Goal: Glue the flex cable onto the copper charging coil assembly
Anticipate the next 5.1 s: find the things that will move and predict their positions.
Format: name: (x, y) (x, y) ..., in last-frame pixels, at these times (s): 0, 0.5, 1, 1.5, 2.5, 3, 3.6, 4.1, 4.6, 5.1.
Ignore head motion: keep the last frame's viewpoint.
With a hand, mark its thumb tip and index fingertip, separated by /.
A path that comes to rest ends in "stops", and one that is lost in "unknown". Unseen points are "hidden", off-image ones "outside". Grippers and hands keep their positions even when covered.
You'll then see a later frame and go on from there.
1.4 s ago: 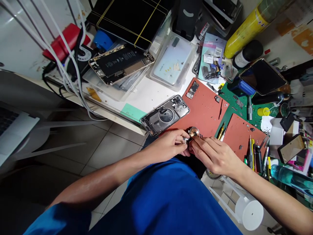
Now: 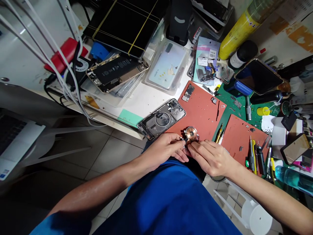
left hand: (190, 142)/(186, 149) (190, 143)/(187, 147) (188, 149)/(187, 149) (191, 147)/(186, 149) (193, 143)/(188, 145) unknown
right hand: (195, 154)/(189, 150) (192, 152)/(188, 150) (190, 145)/(188, 144) (196, 135)/(191, 134) (275, 131)/(265, 127) (244, 161)/(237, 159) (203, 173)/(199, 173) (198, 165)/(194, 164) (195, 161)/(192, 158) (218, 153)/(213, 150)

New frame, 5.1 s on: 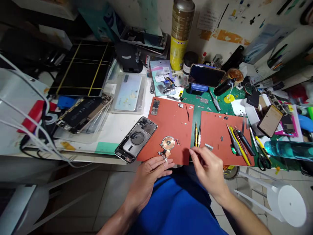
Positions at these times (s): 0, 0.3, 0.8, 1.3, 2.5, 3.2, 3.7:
left hand: (171, 161)/(171, 158) (172, 162)/(171, 159) (170, 163)/(170, 159) (170, 163)/(170, 160) (168, 163)/(168, 161) (167, 166)/(168, 165) (166, 172)/(167, 169)
right hand: (193, 153)/(189, 151) (191, 127)/(186, 127) (192, 123)/(187, 122) (189, 124)/(185, 125) (173, 158)/(168, 161) (186, 129)/(181, 130) (189, 128)/(182, 127)

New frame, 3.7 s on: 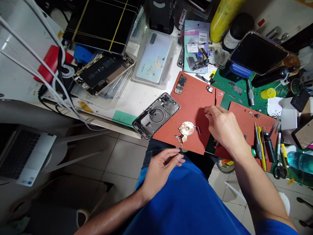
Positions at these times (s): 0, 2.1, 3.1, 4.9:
left hand: (182, 156)/(180, 152) (172, 151)/(180, 150) (168, 161)/(175, 154) (174, 169)/(172, 164)
right hand: (214, 117)/(204, 114) (278, 141)/(262, 137) (202, 174)/(207, 165) (156, 176)/(154, 167)

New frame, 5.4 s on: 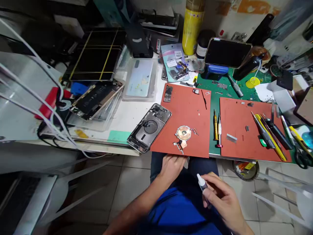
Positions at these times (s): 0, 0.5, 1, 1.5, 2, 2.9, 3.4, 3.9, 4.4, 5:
glue tube: (205, 190) (206, 180) (204, 179) (215, 179) (201, 172) (195, 167) (195, 167) (195, 168) stops
small white glue cap: (200, 178) (190, 177) (185, 179) (174, 174) (177, 169) stops
left hand: (184, 158)/(185, 160) (186, 178)/(191, 174) (184, 182)/(187, 181) (170, 176)/(174, 180) (177, 176)/(175, 167) stops
right hand: (203, 190)/(199, 180) (198, 182)/(201, 179) (200, 183)/(201, 178) (211, 183)/(212, 176) (198, 175)/(200, 166) (194, 169)/(193, 161) (193, 169)/(192, 161) (194, 172)/(193, 162) (194, 170)/(192, 161) (194, 173)/(193, 164)

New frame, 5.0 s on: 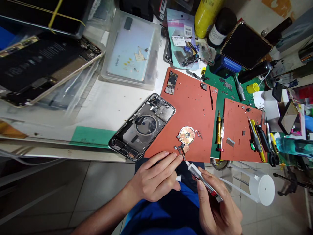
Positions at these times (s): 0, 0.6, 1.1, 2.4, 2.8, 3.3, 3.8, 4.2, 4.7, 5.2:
glue tube: (205, 181) (206, 182) (209, 198) (170, 192) (171, 193) (171, 191) (170, 192) (171, 187) (171, 194) (185, 191)
small white glue cap: (179, 178) (178, 178) (162, 213) (187, 196) (187, 195) (186, 195) (186, 194) (182, 193) (179, 191) hidden
left hand: (180, 190)/(174, 176) (180, 190)/(174, 176) (161, 222)/(169, 203) (166, 198)/(183, 197) (164, 199)/(183, 197) (163, 198)/(183, 196) (163, 199)/(181, 195) (167, 197)/(176, 190) (167, 202)/(181, 198) (174, 204)/(177, 194)
right hand: (200, 182)/(206, 177) (199, 183)/(206, 177) (214, 200)/(208, 195) (189, 196)/(185, 194) (189, 194)/(185, 193) (189, 195)/(185, 194) (188, 194)/(185, 194) (185, 197)/(178, 196) (182, 189)/(186, 199) (192, 188)/(197, 201)

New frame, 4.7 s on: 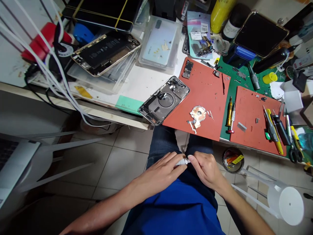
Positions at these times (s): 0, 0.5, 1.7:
glue tube: (180, 163) (193, 164) hidden
left hand: (177, 167)/(190, 168) (183, 171)/(186, 165) (174, 171)/(178, 174)
right hand: (191, 159)/(194, 169) (200, 161)/(204, 175) (173, 139)/(173, 142)

